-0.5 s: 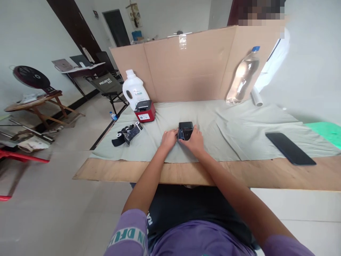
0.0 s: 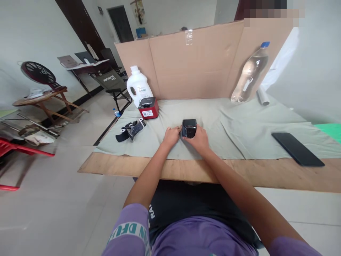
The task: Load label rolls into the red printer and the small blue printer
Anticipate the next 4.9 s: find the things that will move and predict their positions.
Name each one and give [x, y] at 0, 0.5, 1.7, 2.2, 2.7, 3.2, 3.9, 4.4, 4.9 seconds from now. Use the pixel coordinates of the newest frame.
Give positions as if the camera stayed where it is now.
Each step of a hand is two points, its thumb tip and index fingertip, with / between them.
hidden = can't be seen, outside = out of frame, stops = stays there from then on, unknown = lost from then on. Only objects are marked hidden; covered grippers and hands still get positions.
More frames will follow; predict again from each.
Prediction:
black label roll with white core: hidden hidden [189, 127] [187, 123] [150, 123] [150, 128] stops
black label roll with white core: [141, 124] [141, 124] [141, 124] [141, 124] hidden hidden [159, 110] [189, 118] [187, 122]
left hand: [178, 132]/[182, 129] [178, 132]/[182, 128] [183, 119]/[186, 116] [188, 124]/[190, 120] [154, 122]/[152, 122] [146, 119]/[144, 116] [161, 113]/[156, 105] [187, 127]/[188, 120] [189, 132]/[192, 128]
right hand: [184, 136]/[194, 124] [184, 136]/[195, 124] [185, 136]/[195, 124] [190, 128]/[199, 116] [199, 124]/[204, 117] [198, 124]/[203, 118] [190, 122]/[188, 122] [190, 118]/[189, 118] [190, 118]/[185, 118]

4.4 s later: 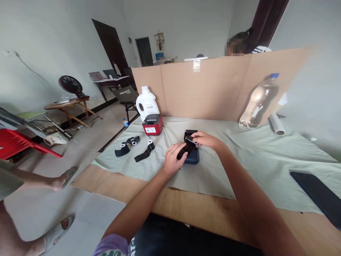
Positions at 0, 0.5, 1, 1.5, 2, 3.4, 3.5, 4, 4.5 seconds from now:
small blue printer: [192, 151] [191, 151] [191, 151] [191, 149] [190, 151] [190, 156] [191, 155] [223, 138] [248, 136]
left hand: [186, 153]/[188, 145] [189, 158]/[192, 154] [190, 167]/[194, 154] [187, 163]/[194, 152] [186, 167]/[200, 161] [182, 167]/[186, 147] [183, 166]/[186, 147] [217, 147]/[222, 132] [243, 145]/[247, 131]
right hand: [191, 143]/[190, 143] [192, 141]/[188, 141] [192, 147]/[191, 144] [196, 138]/[194, 139] [196, 139]/[194, 136] [193, 149]/[193, 142] [193, 149]/[193, 142] [229, 127]/[228, 126] [259, 130]/[255, 128]

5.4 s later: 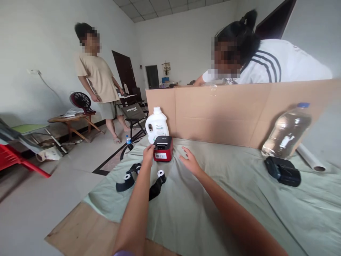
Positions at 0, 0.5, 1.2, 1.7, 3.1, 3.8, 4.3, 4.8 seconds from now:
red printer with black lid: [163, 149] [170, 148] [220, 181] [221, 185] [220, 187] [223, 188] [224, 191] [223, 191]
left hand: [154, 145]/[154, 144] [163, 145]/[162, 143] [213, 188]/[208, 174] [212, 191]/[207, 176] [208, 180]/[207, 172] [209, 183]/[209, 176] stops
right hand: [179, 155]/[181, 146] [170, 153]/[181, 138] [225, 202]/[239, 178] [225, 202]/[236, 178] [231, 200]/[239, 176] [247, 187]/[236, 175] [224, 177]/[216, 174] [222, 180]/[216, 176]

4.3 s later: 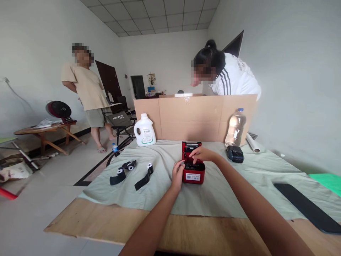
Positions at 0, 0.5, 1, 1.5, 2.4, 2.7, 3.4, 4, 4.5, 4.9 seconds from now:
black label roll with white core: [150, 169] [150, 169] [150, 169] [150, 169] [154, 160] [175, 150] [182, 160] [183, 161] [191, 161] [192, 160]
thin black label roll: hidden hidden [181, 148] [138, 168] stops
left hand: [184, 164]/[185, 161] [184, 164]/[185, 161] [184, 164]/[185, 162] [185, 164]/[185, 161] [182, 162]/[184, 160] [169, 158]/[170, 157] [181, 159]/[180, 153] [179, 159]/[182, 154] [192, 173]/[191, 164] [192, 173]/[196, 168]
right hand: [193, 159]/[189, 159] [194, 163]/[191, 162] [178, 145]/[179, 145] [136, 166]/[137, 163] [154, 161]/[153, 159] [175, 152]/[175, 152] [188, 156]/[182, 154] [188, 162]/[182, 158] [195, 160]/[191, 156] [194, 160]/[191, 157]

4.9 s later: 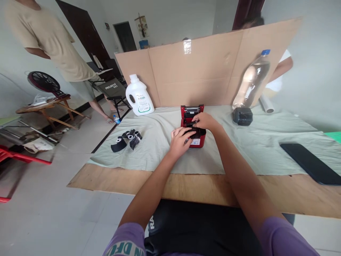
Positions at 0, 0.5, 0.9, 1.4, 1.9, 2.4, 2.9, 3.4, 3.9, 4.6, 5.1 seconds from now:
left hand: [191, 138]/[196, 133] [192, 136]/[197, 132] [190, 135]/[196, 130] [182, 130]/[183, 123] [181, 130]/[185, 127] [180, 130]/[185, 129] [180, 131]/[185, 127] [188, 133]/[191, 131] [186, 129]/[187, 128] [184, 126]/[185, 121] [182, 126]/[183, 125]
right hand: [194, 126]/[192, 122] [197, 119]/[197, 119] [204, 109]/[201, 111] [204, 123]/[203, 122] [205, 125]/[202, 121] [204, 125]/[201, 121] [205, 126]/[203, 121] [205, 120]/[202, 116] [205, 120]/[203, 116] [205, 125]/[204, 119] [203, 124]/[201, 119]

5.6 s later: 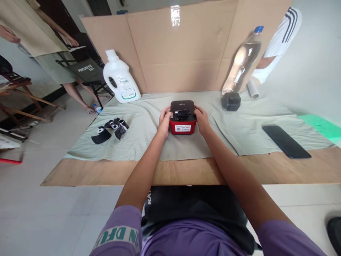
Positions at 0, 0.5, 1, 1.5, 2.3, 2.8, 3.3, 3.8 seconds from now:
small blue printer: [231, 101] [231, 101] [231, 101] [231, 101] [231, 101] [231, 101] [225, 102] [187, 119]
red printer with black lid: [183, 118] [183, 117] [142, 98] [131, 100] stops
left hand: [171, 113]/[170, 108] [172, 116]/[173, 112] [132, 96]/[133, 93] [120, 100]/[120, 97] unknown
right hand: [194, 110]/[190, 106] [193, 119]/[190, 112] [146, 107]/[146, 95] [143, 106]/[143, 99] [229, 84]/[231, 81] [236, 96]/[255, 93] [218, 107]/[239, 96] [181, 125]/[197, 110]

